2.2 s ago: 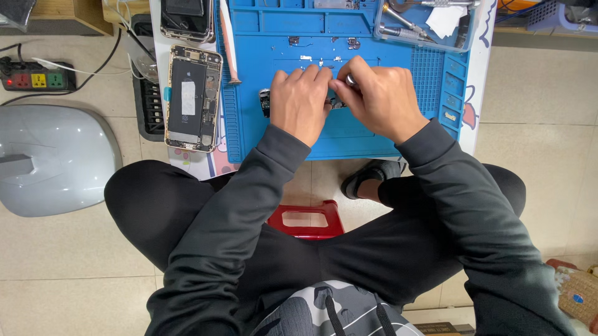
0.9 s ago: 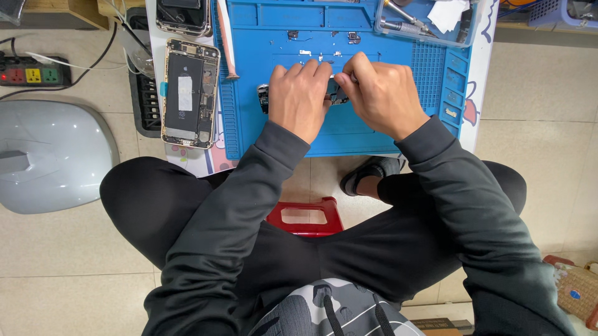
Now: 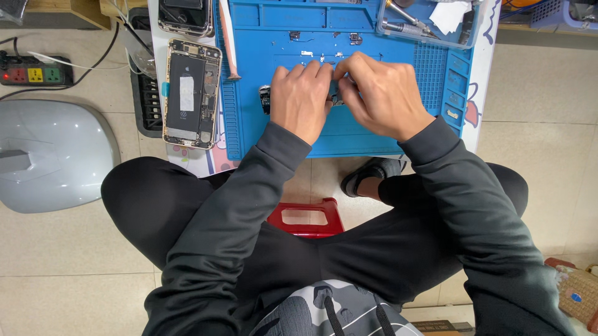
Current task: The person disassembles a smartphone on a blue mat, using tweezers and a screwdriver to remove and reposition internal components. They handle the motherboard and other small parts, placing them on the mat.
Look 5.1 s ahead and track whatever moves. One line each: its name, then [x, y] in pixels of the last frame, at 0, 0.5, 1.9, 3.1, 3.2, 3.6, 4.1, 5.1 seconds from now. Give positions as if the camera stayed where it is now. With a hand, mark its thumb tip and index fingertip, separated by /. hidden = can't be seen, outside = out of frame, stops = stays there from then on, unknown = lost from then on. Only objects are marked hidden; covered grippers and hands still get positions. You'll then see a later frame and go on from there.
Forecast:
silver precision screwdriver: [347, 79] hidden hidden hidden [352, 87] [423, 96] [352, 116] [354, 110]
left hand: [324, 93]/[325, 82] [324, 95]/[323, 82] [323, 96]/[321, 77] [316, 92]/[317, 84] [322, 95]/[319, 80] [321, 94]/[318, 79] [316, 93]/[325, 66] [313, 98]/[326, 61]
right hand: [352, 77]/[343, 77] [341, 67]/[341, 67] [345, 70]/[331, 60] [338, 70]/[329, 59] [355, 68]/[345, 59] [425, 77]/[419, 84] [347, 116]/[337, 107] [349, 120]/[332, 107]

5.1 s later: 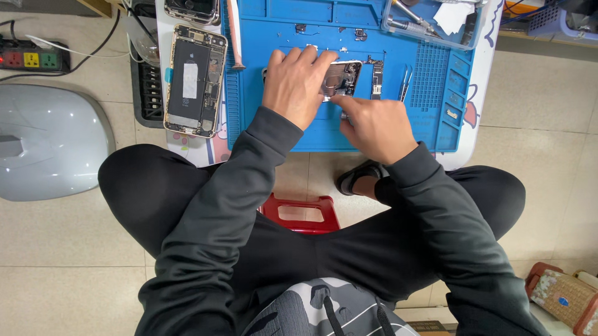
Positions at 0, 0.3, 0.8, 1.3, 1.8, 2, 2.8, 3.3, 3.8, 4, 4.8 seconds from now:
open silver phone housing: [313, 80] [315, 74] [314, 78] [317, 75] [315, 74] [316, 71] [324, 66] [318, 81] [318, 87] stops
silver precision screwdriver: [357, 105] [358, 102] [359, 103] [362, 101] [363, 102] [375, 95] [401, 85] [491, 1] [440, 15] [432, 18] [432, 20]
curved metal tweezers: [405, 90] [405, 90] [405, 90] [405, 90] [405, 90] [405, 90] [405, 90] [405, 90] [405, 90] [405, 90] [418, 100]
left hand: [316, 93]/[332, 55] [326, 91]/[326, 45] [327, 100]/[325, 55] [330, 98]/[324, 50] [328, 96]/[325, 52] [331, 91]/[323, 46] [344, 78]/[329, 48] [343, 98]/[328, 65] [341, 107]/[336, 63] [340, 107]/[336, 65] [320, 105]/[339, 61]
right hand: [352, 115]/[335, 101] [345, 99]/[343, 96] [348, 98]/[345, 101] [352, 96]/[347, 99] [349, 98]/[348, 95] [361, 86]/[362, 86] [389, 76]/[382, 77] outside [446, 21]/[451, 12] [445, 24]/[447, 19] [409, 90]/[413, 101]

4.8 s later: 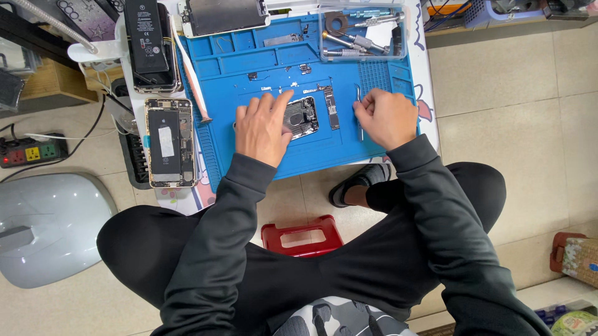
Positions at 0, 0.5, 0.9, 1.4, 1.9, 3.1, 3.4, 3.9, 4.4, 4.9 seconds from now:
curved metal tweezers: [360, 112] [450, 64] [439, 60] [440, 62] [360, 96] [316, 108] [312, 111] [308, 112] [308, 111] [312, 125]
left hand: [286, 134]/[289, 95] [276, 128]/[294, 95] [278, 119]/[295, 96] [292, 113]/[292, 101] [292, 109]/[294, 102] [290, 110]/[297, 110] [292, 110]/[297, 110] [291, 111]/[296, 111] [293, 114]/[294, 108] [286, 117]/[299, 108]
right hand: [360, 103]/[367, 112] [443, 62]/[443, 62] [426, 60]/[428, 58] [431, 59]/[432, 58] [360, 94]/[354, 91] [328, 104]/[324, 102] [324, 109]/[320, 107] [321, 109]/[317, 109] [324, 108]/[322, 108] [319, 123]/[318, 122]

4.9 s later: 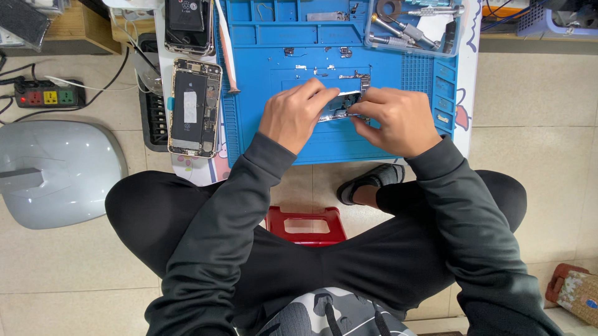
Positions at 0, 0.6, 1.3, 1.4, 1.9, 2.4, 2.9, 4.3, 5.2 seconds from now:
curved metal tweezers: [357, 115] [351, 116] [383, 101] [388, 96] [374, 88] [367, 90] [366, 95] stops
left hand: [318, 101]/[335, 94] [319, 102]/[335, 94] [317, 103]/[333, 89] [316, 105]/[333, 87] [314, 97]/[319, 105] [316, 102]/[323, 108] [320, 106]/[325, 112] [321, 107]/[323, 113] [319, 104]/[319, 117]
right hand: [353, 113]/[353, 112] [349, 116]/[348, 113] [372, 101]/[377, 100] [382, 95]/[383, 92] [352, 102]/[363, 81] [349, 98]/[364, 102] [355, 103]/[360, 109] [356, 103]/[355, 101] [351, 103]/[361, 108]

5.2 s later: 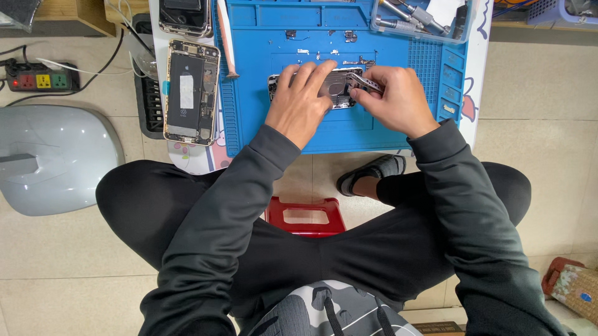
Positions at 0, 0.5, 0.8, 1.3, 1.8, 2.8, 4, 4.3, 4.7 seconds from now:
open silver phone housing: [316, 90] [315, 91] [313, 90] [309, 80] [312, 81] [316, 87] [315, 85] [315, 85] [309, 76]
curved metal tweezers: [368, 84] [368, 84] [366, 83] [391, 69] [347, 113] [343, 107] [343, 106] [343, 105] [350, 103]
left hand: [321, 92]/[320, 105] [320, 90]/[319, 100] [297, 78]/[309, 90] [298, 68]/[310, 73] [300, 74]/[318, 63] [308, 77]/[319, 72] [304, 77]/[317, 74] [305, 76]/[318, 73] [317, 90]/[316, 48]
right hand: [354, 90]/[364, 96] [353, 89]/[362, 93] [352, 83]/[351, 89] [389, 69]/[381, 75] [338, 112]/[337, 106] [336, 101]/[338, 100] [336, 103]/[337, 99] [336, 103]/[336, 99] [339, 100]/[339, 94]

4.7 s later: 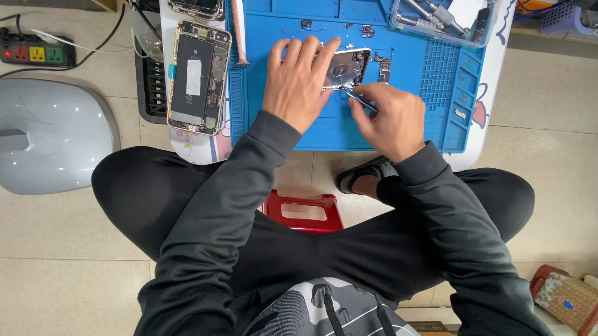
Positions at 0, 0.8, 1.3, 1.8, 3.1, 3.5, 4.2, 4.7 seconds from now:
curved metal tweezers: [364, 102] [370, 92] [354, 93] [351, 92] [344, 88] [349, 85] [346, 90] [387, 88]
left hand: [330, 86]/[334, 41] [330, 83]/[325, 86] [332, 85]/[329, 88] [327, 85]/[323, 88] [329, 90]/[328, 83] [326, 88]/[323, 86] [331, 89]/[330, 84] [320, 86]/[326, 88]
right hand: [353, 98]/[354, 92] [362, 94]/[359, 88] [351, 94]/[343, 88] [351, 96]/[339, 87] [351, 95]/[340, 85] [350, 94]/[339, 89] [351, 96]/[337, 85] [383, 95]/[384, 72]

